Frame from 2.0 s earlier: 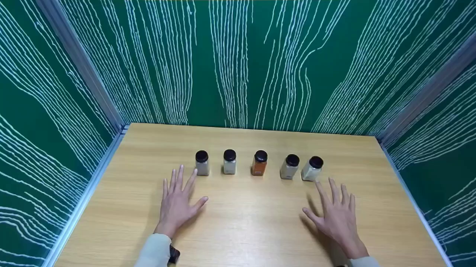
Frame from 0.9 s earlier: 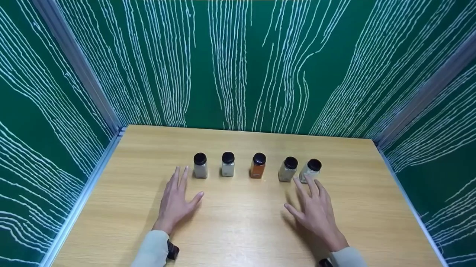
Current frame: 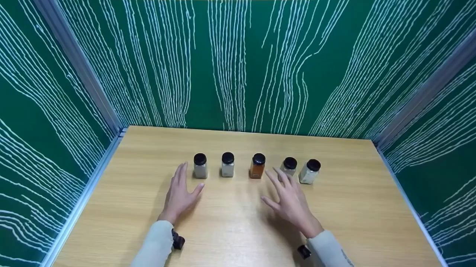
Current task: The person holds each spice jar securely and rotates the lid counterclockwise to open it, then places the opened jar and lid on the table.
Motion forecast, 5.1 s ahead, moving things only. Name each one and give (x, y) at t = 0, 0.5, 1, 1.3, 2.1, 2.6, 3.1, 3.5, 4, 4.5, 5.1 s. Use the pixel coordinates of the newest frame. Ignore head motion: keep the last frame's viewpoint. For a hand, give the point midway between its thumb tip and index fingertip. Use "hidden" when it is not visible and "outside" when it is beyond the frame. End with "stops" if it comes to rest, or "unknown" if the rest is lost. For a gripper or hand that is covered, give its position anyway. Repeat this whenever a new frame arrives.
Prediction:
right hand: (273, 182) (257, 177) (238, 171) (226, 167) (215, 160) (214, 158) stops

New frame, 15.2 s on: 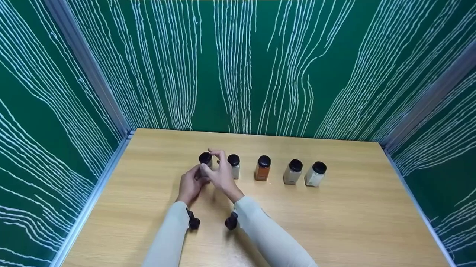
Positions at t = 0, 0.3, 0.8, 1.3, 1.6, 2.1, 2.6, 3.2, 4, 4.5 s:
black spice jar lid with white lining: (205, 157) (205, 158) (207, 158) (209, 162) (209, 166) (210, 171) (210, 177) (209, 183) (208, 192) (204, 195)
right hand: (216, 157) (216, 157) (217, 157) (217, 159) (217, 163) (218, 169) (217, 175) (217, 182) (216, 190) (212, 193)

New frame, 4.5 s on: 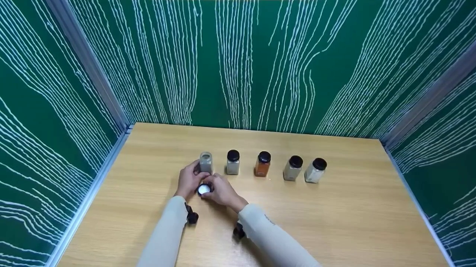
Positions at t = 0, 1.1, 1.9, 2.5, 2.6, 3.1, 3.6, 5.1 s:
left hand: (216, 164) (217, 164) (216, 164) (216, 165) (216, 165) (214, 164) (213, 167) (238, 170)
right hand: (212, 189) (212, 189) (212, 188) (220, 179) (222, 177) (231, 170) (241, 165) (252, 159)

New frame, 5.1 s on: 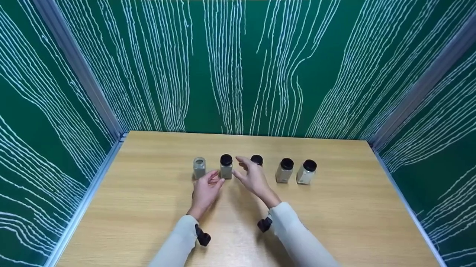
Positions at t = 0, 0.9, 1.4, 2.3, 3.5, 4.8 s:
right hand: (244, 162) (241, 160) (242, 160) (239, 159) (236, 159) (235, 158)

